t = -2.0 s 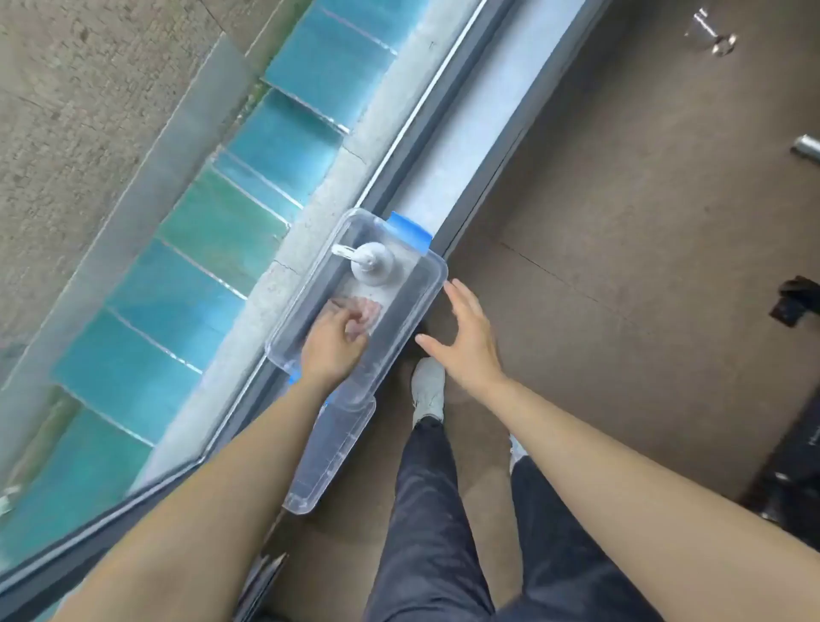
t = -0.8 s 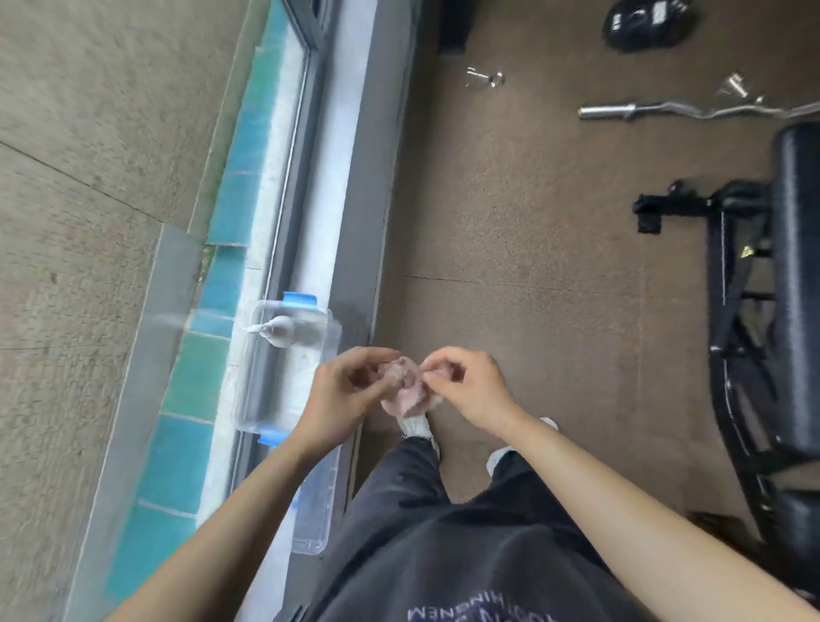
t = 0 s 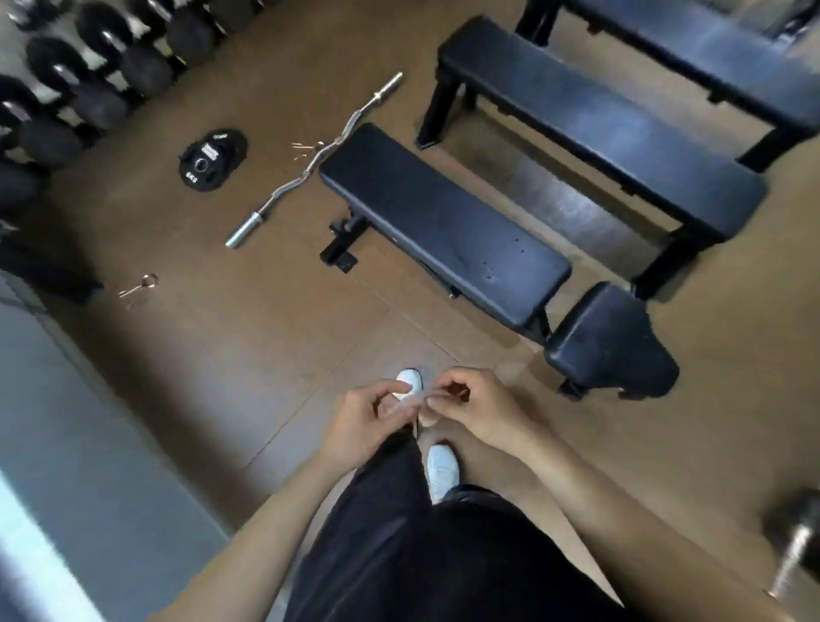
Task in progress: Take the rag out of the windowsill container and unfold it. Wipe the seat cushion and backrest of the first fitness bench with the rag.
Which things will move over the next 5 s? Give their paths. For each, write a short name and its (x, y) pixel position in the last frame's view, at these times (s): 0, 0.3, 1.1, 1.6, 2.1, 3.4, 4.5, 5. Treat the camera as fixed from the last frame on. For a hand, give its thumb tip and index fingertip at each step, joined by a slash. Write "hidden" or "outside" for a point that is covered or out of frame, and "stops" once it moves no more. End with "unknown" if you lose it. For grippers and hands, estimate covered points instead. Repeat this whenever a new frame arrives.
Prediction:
pink and white striped rag: (416, 407) (505, 358) (652, 322) (617, 342) (643, 349) (604, 293) (663, 369) (637, 392)
left hand: (410, 409)/(409, 401) (476, 355)/(462, 358) (609, 312)/(609, 313) (564, 350)/(558, 331) (564, 352)/(557, 335) (560, 348)/(559, 335) (566, 362)/(574, 343) (564, 363)/(563, 337)
right hand: (429, 401)/(430, 398) (536, 358)/(545, 356) (678, 362)/(674, 360) (594, 344)/(604, 332) (638, 345)/(662, 340) (602, 284)/(603, 283) (668, 373)/(673, 357) (641, 390)/(639, 387)

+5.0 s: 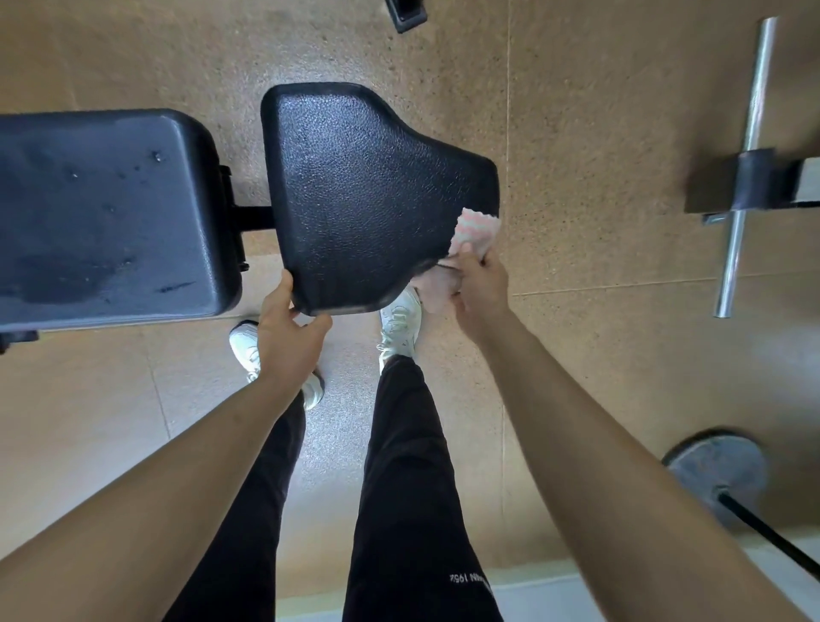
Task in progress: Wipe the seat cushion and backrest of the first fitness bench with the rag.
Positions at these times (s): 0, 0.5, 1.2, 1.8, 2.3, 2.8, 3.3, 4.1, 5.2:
pink and white striped rag: (459, 254) (364, 322) (267, 323) (286, 292) (266, 198) (276, 112) (204, 271) outside (144, 193)
left hand: (326, 314)/(294, 265) (316, 335)/(296, 313) (262, 331)/(260, 338) (285, 277)/(281, 279) (268, 179)/(268, 178) (271, 109)/(261, 100) (193, 265)/(190, 250) outside (199, 197)/(184, 131)
right hand: (461, 248)/(457, 242) (369, 313)/(361, 310) (361, 320)/(358, 306) (361, 296)/(345, 241) (363, 297)/(346, 241) (342, 272)/(343, 231) (238, 250)/(231, 246) (77, 71)/(74, 59) (275, 230)/(270, 168)

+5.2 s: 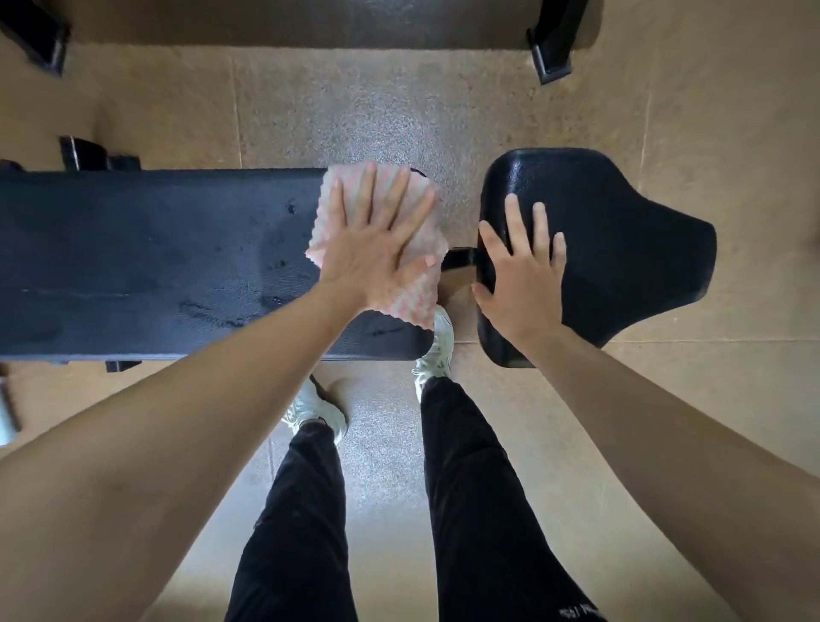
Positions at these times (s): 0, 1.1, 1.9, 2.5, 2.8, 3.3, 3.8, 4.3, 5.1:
pink and white striped rag: (379, 244) (306, 237) (256, 300) (176, 246) (169, 320) (100, 243) (80, 286) (50, 300) outside
left hand: (430, 251)/(424, 190) (342, 243)/(338, 182) (288, 333)/(284, 278) (221, 270)/(201, 207) (211, 355)/(198, 297) (141, 246)/(113, 191) (129, 302)/(94, 242) (85, 313)/(72, 258) (39, 325)/outside
right hand: (480, 282)/(490, 224) (400, 322)/(422, 272) (354, 331)/(373, 287) (283, 324)/(304, 265) (280, 323)/(301, 264) (203, 317)/(213, 262) (179, 334)/(187, 258) (165, 327)/(186, 260) (75, 333)/(54, 235)

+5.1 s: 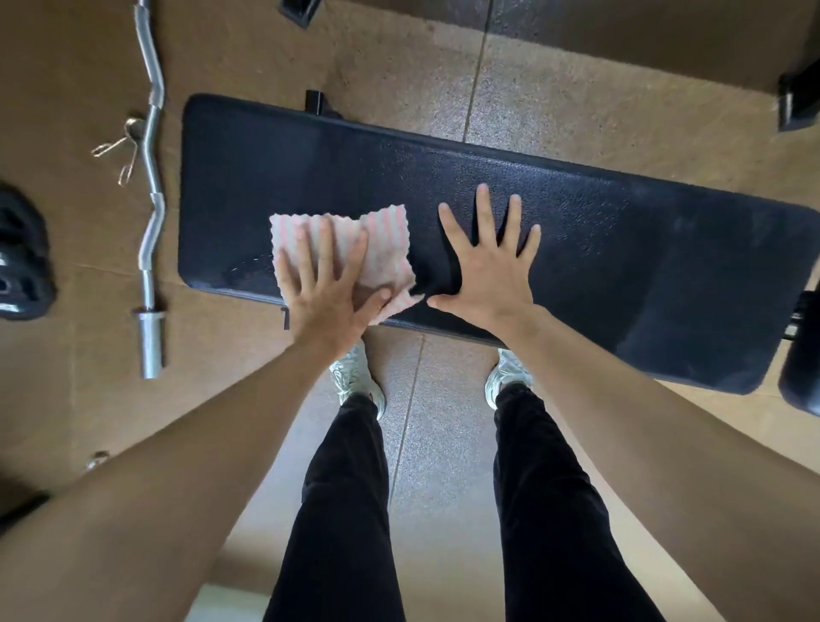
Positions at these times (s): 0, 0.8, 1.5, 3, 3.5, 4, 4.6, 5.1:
pink and white striped rag: (343, 265) (287, 159) (245, 258) (198, 210) (163, 194) (165, 129) (290, 100) (401, 123)
left hand: (386, 288)/(357, 231) (326, 153)/(295, 96) (286, 273)/(248, 226) (202, 257)/(180, 258) (197, 257)/(178, 257) (203, 257)/(180, 256) (205, 257)/(180, 257) (383, 285)/(365, 240)
right hand: (427, 303)/(448, 205) (380, 265)/(393, 199) (331, 276)/(352, 190) (172, 202)/(179, 212) (172, 197)/(193, 204) (207, 142)/(170, 120) (330, 149)/(312, 103) (423, 168)/(420, 126)

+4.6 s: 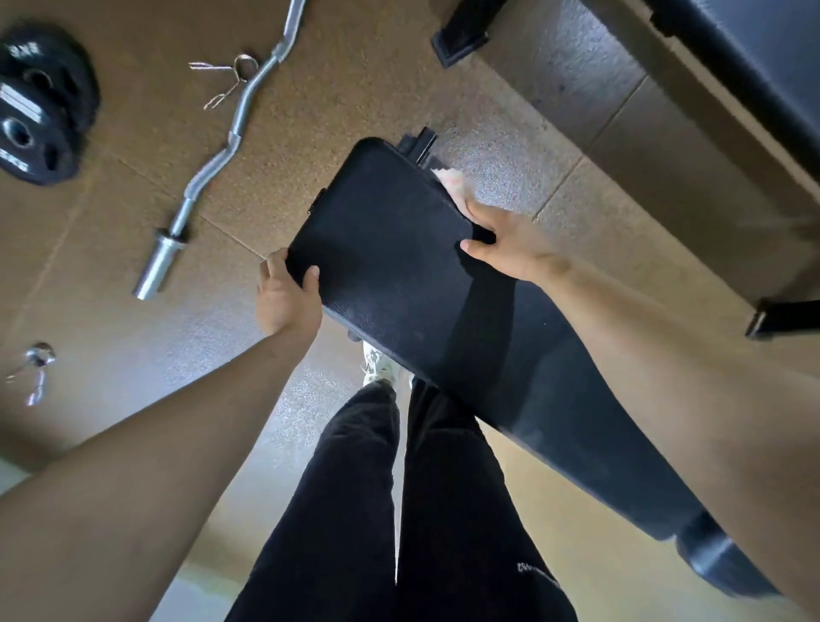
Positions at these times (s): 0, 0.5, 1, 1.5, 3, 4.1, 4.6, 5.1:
pink and white striped rag: (454, 187) (526, 246) (596, 302) (684, 367) (661, 554) (505, 447) (442, 411) (397, 387)
left hand: (313, 268)/(287, 253) (456, 364)/(456, 320) (527, 416)/(513, 357) (592, 460)/(592, 392) (589, 466)/(593, 398) (408, 401)/(429, 352) (403, 391)/(412, 364) (393, 399)/(391, 389)
right hand: (466, 242)/(467, 195) (527, 289)/(536, 251) (597, 350)/(604, 305) (675, 411)/(687, 365) (656, 552)/(660, 561) (511, 450)/(512, 447) (455, 416)/(454, 412) (404, 394)/(398, 383)

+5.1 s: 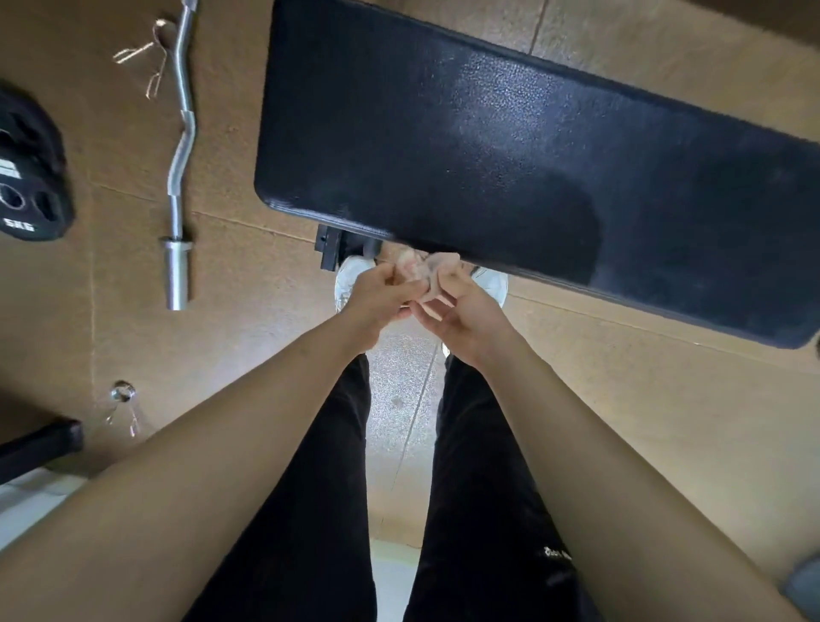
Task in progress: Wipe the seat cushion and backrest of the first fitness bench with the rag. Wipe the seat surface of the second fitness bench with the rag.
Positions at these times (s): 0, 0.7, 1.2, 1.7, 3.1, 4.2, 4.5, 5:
pink and white striped rag: (425, 271) (348, 241) (253, 204) (239, 180) outside hidden hidden outside
left hand: (426, 286)/(422, 280) (330, 225)/(341, 227) (250, 206)/(253, 201) (240, 153)/(248, 165) outside unknown
right hand: (434, 271)/(423, 263) (417, 271)/(411, 214) (426, 268)/(411, 216) (418, 269)/(410, 215) outside unknown

